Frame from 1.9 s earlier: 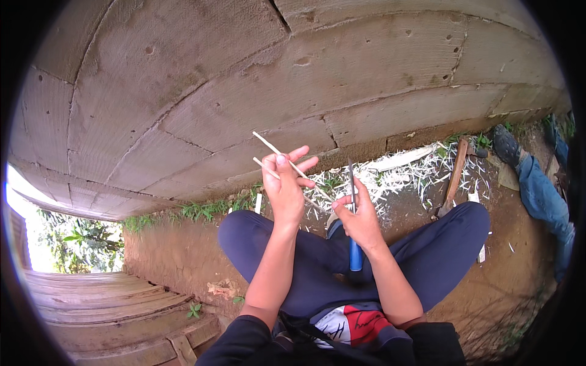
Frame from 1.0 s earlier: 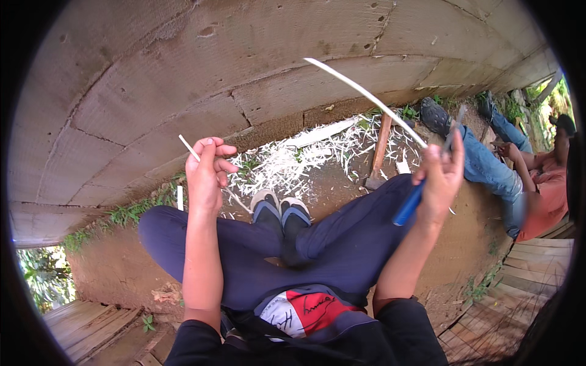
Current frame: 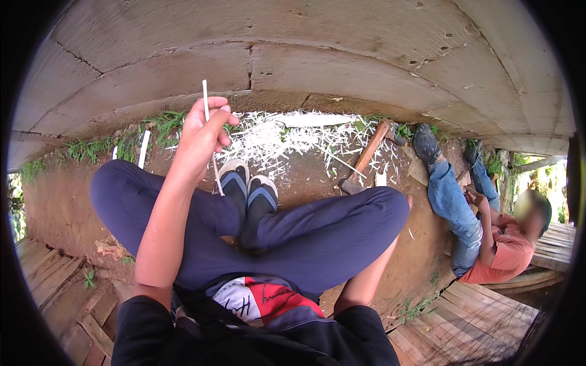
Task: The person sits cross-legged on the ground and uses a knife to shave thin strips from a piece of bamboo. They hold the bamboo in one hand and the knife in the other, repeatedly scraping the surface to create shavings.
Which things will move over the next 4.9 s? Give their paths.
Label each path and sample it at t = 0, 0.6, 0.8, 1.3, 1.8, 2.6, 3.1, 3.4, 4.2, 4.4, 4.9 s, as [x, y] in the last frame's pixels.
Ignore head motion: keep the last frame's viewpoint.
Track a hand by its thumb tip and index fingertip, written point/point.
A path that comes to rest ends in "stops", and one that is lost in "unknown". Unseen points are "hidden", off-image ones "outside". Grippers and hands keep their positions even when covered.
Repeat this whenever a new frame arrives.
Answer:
knife with blue handle: hidden [346, 158] [355, 169] [393, 176] [375, 171] [305, 179] [293, 179] [299, 178] [298, 182] [288, 183] [290, 183]
thin pale bamboo strip: [211, 139] [243, 116] [279, 141] [352, 148] [332, 168] [299, 113] [298, 117] [303, 125] [300, 126] stops
left hand: [223, 105]/[226, 102] [197, 97]/[224, 77] [242, 119]/[268, 103] [284, 187]/[312, 149] [294, 194]/[301, 174] [276, 143]/[289, 140] [276, 146]/[285, 139] [283, 151]/[290, 144] [280, 154]/[291, 135] [276, 153]/[285, 131] [277, 155]/[287, 133]
right hand: [392, 201]/[405, 198] [324, 154]/[336, 128] [337, 153]/[348, 133] [401, 157]/[402, 147] [376, 147]/[376, 137] [300, 192]/[305, 158] [293, 198]/[300, 161] [291, 197]/[305, 159] [289, 197]/[301, 160] [283, 203]/[294, 165] [283, 202]/[296, 165]

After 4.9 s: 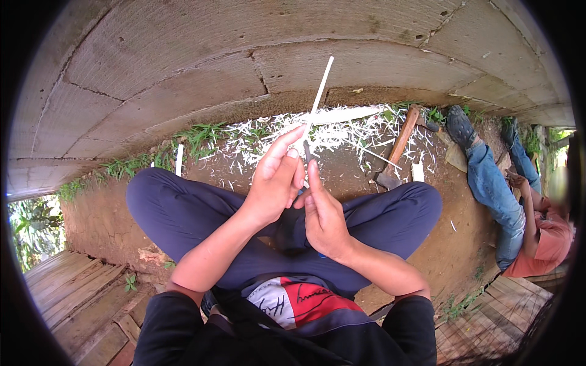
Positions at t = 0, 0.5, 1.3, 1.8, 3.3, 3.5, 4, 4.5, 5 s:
knife with blue handle: [312, 181] [322, 179] [315, 182] [321, 180] [359, 178] [358, 176] [358, 177] [362, 175] [375, 173]
thin pale bamboo strip: [310, 121] [321, 119] [320, 122] [320, 119] [348, 146] [347, 146] [348, 147] [353, 150] [345, 152]
left hand: [294, 154]/[303, 131] [300, 161]/[311, 134] [299, 157]/[308, 134] [301, 160]/[309, 135] [320, 181]/[330, 176] [317, 178]/[329, 173] [320, 180]/[331, 176] [322, 184]/[333, 182] [319, 182]/[331, 181]
right hand: [307, 201]/[314, 163] [315, 195]/[324, 158] [310, 198]/[317, 162] [316, 194]/[323, 159] [340, 170]/[371, 136] [341, 169]/[371, 135] [344, 170]/[371, 138] [347, 171]/[372, 141] [372, 159]/[390, 140]

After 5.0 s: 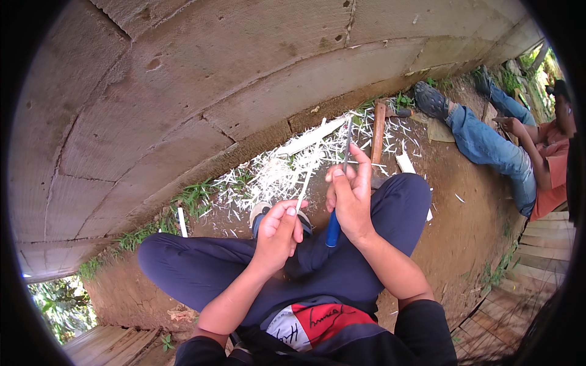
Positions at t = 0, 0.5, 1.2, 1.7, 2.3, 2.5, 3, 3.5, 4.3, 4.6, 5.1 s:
knife with blue handle: [342, 183] [338, 186] [336, 185] [331, 189] [308, 188] [295, 204] [290, 205] [294, 195] [288, 201] [290, 200] [283, 207]
thin pale bamboo strip: [309, 174] [311, 177] [317, 174] [305, 173] [270, 151] [252, 148] [258, 150] [273, 150] [267, 150] [268, 148] [259, 155]
left hand: [293, 209]/[306, 205] [294, 209]/[307, 207] [295, 211]/[309, 209] [289, 205]/[303, 205] [267, 195]/[271, 188] [256, 193]/[254, 180] [254, 192]/[254, 173] [264, 197]/[267, 177] [264, 197]/[266, 177] [266, 201]/[267, 180] [258, 202]/[259, 183]
right hand: [334, 172]/[348, 147] [320, 182]/[341, 147] [320, 183]/[337, 151] [318, 192]/[329, 163] [308, 197]/[306, 173] [299, 211]/[290, 189] [297, 219]/[279, 193] [300, 215]/[286, 184] [296, 219]/[282, 187] [296, 219]/[282, 188] [290, 221]/[277, 193]

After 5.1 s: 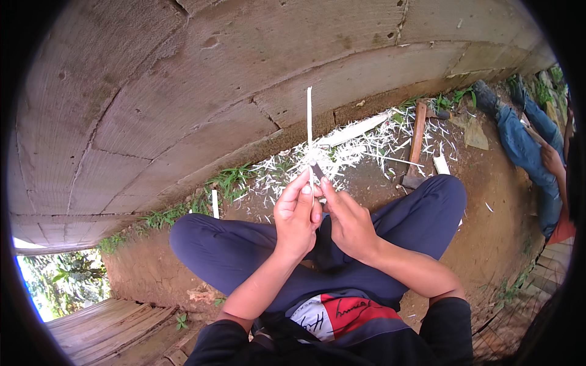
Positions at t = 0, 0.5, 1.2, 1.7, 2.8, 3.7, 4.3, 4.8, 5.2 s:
knife with blue handle: [330, 196] [326, 195] [332, 193] [330, 193] [334, 196] [375, 183] [380, 181] [374, 184] [363, 191]
thin pale bamboo strip: [310, 142] [304, 140] [314, 144] [324, 148] [323, 149] [347, 150] [364, 159] [357, 165] [352, 177]
left hand: [306, 188]/[307, 169] [306, 186]/[306, 171] [314, 188]/[317, 174] [316, 190]/[320, 177] [321, 188]/[324, 175] [327, 194]/[332, 182] [339, 199]/[343, 188] [346, 202]/[352, 197] [340, 196]/[349, 199]
right hand: [334, 211]/[325, 181] [332, 213]/[325, 182] [335, 210]/[330, 178] [332, 209]/[326, 177] [336, 208]/[333, 176] [355, 177]/[365, 159] [359, 179]/[371, 155] [354, 188]/[365, 162] [353, 190]/[361, 172]

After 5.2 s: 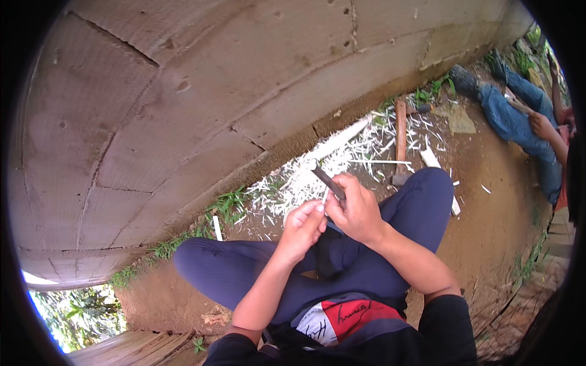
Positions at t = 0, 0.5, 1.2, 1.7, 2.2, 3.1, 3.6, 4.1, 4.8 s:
knife with blue handle: [342, 197] [346, 191] [342, 190] [348, 188] [347, 193] [358, 184] [358, 187] [353, 191] [349, 202]
thin pale bamboo strip: [330, 186] [322, 181] [324, 190] [334, 192] [335, 192] [317, 184] [328, 190] [323, 206] [307, 185]
left hand: [321, 205]/[331, 207] [318, 202]/[326, 199] [320, 203]/[323, 199] [327, 208]/[330, 206] [328, 209]/[330, 206] [309, 202]/[319, 202] [320, 210]/[318, 204] [321, 210]/[324, 199] [302, 197]/[305, 187]
right hand: [332, 197]/[336, 180] [331, 196]/[338, 173] [329, 194]/[334, 173] [333, 195]/[341, 179] [339, 195]/[340, 177] [353, 184]/[346, 169] [339, 180]/[339, 172] [334, 190]/[334, 184] [333, 204]/[330, 190]

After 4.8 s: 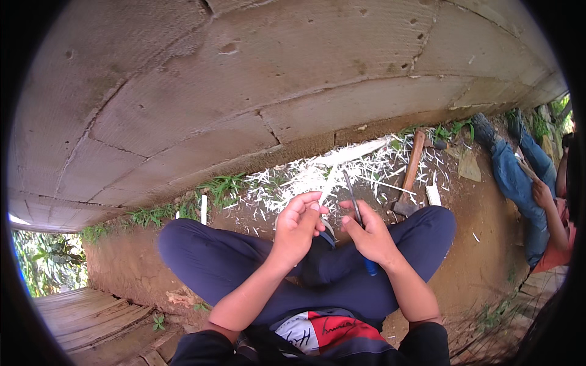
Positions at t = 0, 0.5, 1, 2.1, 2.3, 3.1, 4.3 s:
knife with blue handle: [360, 222] [354, 230] [340, 220] [340, 220] [346, 216] [339, 221] [405, 199]
thin pale bamboo strip: [324, 195] [310, 199] [306, 202] [305, 207] [305, 209] [308, 211] [330, 217]
left hand: [317, 206]/[320, 196] [307, 202]/[312, 187] [305, 201]/[309, 183] [304, 200]/[310, 186] [303, 200]/[305, 181] [309, 204]/[309, 183] [329, 224]/[332, 202]
right hand: [345, 220]/[343, 205] [340, 229]/[349, 197] [339, 226]/[334, 203] [340, 225]/[333, 204] [345, 222]/[339, 198] [339, 225]/[332, 201] [406, 189]/[418, 166]

